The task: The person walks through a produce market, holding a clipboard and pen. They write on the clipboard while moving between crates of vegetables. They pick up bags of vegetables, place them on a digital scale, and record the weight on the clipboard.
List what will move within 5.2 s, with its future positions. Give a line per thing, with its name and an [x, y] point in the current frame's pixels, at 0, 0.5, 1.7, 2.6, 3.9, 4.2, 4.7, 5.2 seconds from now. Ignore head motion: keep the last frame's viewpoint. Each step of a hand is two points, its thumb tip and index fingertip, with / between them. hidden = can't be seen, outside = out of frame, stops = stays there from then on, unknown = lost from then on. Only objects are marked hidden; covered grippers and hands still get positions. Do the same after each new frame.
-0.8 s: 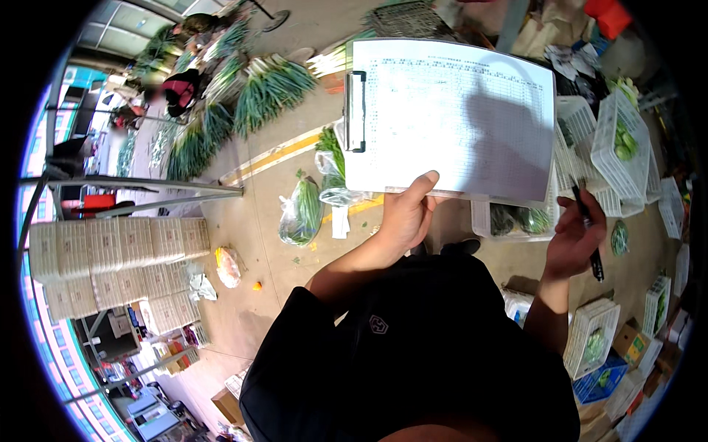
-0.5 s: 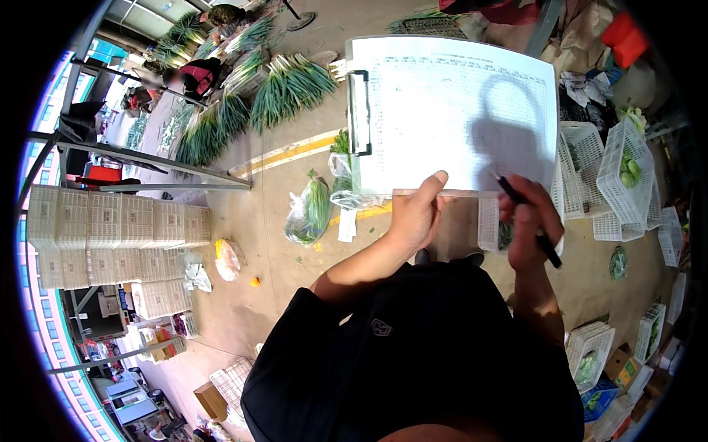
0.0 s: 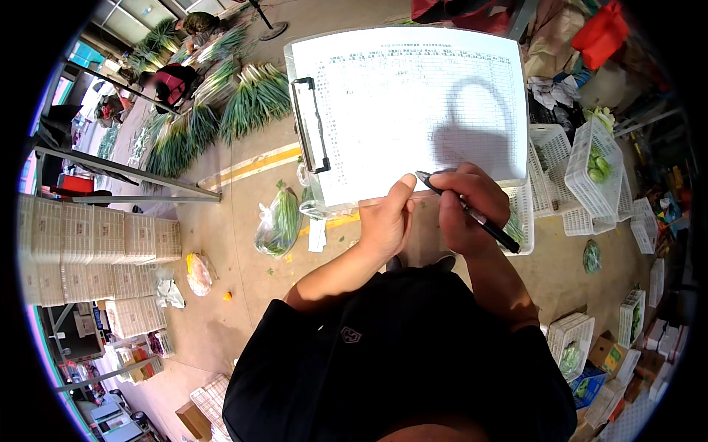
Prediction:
clipboard with printed form: [407, 114] [406, 116] [403, 116] [422, 118] [442, 173] [437, 175] [433, 228] [434, 236]
black pen: [469, 211] [465, 219] [462, 214] [466, 212] hidden hidden [505, 137] [497, 130]
left hand: [405, 180]/[396, 155] [411, 185]/[410, 166] [404, 182]/[401, 159] [418, 179]/[413, 159] [413, 198]/[413, 183] [416, 200]/[411, 188] [426, 250]/[422, 247] [431, 256]/[423, 252]
right hand: [448, 191]/[443, 180] [445, 195]/[440, 185] [442, 191]/[438, 182] [445, 208]/[444, 191] [486, 234]/[486, 229] [498, 214]/[497, 214] [505, 139]/[505, 142] [498, 137]/[497, 137]

